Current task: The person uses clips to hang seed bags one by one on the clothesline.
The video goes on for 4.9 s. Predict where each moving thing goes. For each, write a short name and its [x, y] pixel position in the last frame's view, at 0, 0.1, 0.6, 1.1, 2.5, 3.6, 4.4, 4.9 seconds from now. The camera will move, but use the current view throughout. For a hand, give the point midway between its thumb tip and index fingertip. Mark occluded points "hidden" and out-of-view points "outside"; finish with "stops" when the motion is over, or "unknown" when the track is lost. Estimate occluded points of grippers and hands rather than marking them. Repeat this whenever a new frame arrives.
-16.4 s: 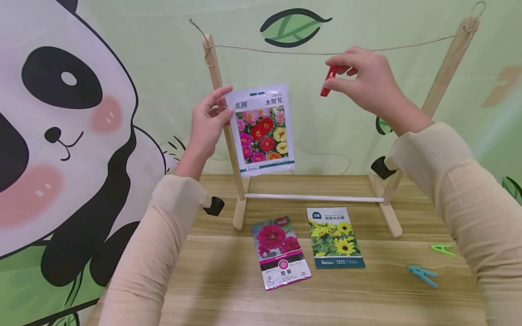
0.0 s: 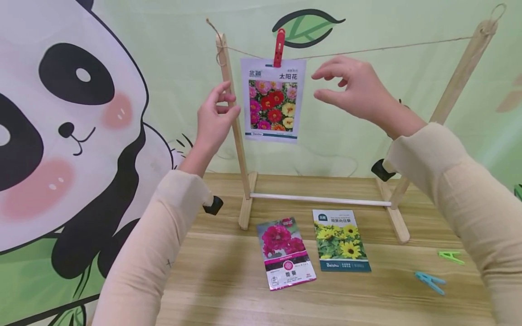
left hand: [234, 99] [235, 101] [235, 109] [235, 114] [236, 127] [235, 136] [234, 143] [234, 147]
right hand: [307, 92] [308, 94] [311, 108] [312, 116] [315, 135] [322, 148] [327, 158] [328, 164]

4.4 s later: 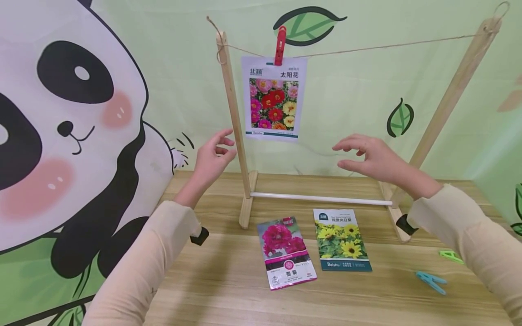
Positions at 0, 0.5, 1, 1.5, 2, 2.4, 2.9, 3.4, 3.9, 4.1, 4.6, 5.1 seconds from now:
left hand: [234, 142] [235, 146] [235, 154] [236, 161] [237, 166] [238, 170] [238, 174] [240, 177] [241, 183] [240, 185] [241, 190] [241, 195]
right hand: [328, 157] [329, 163] [330, 171] [331, 177] [333, 182] [334, 186] [337, 192] [338, 197] [339, 202] [339, 204] [339, 207] [341, 212]

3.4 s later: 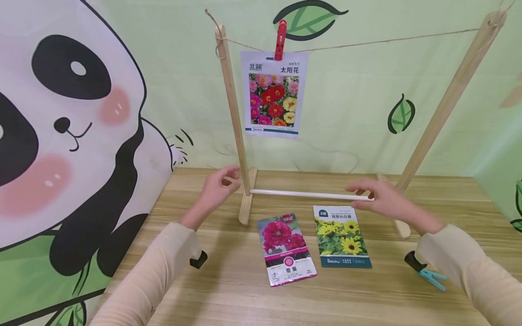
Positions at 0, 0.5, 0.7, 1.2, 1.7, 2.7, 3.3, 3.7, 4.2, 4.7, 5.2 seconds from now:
left hand: [239, 174] [240, 180] [240, 182] [240, 187] [241, 193] [247, 202] [250, 208] [253, 212] [256, 215] [259, 216] [260, 218]
right hand: [338, 194] [339, 199] [339, 201] [339, 204] [341, 210] [346, 217] [348, 221] [351, 224] [354, 227] [358, 231] [361, 233]

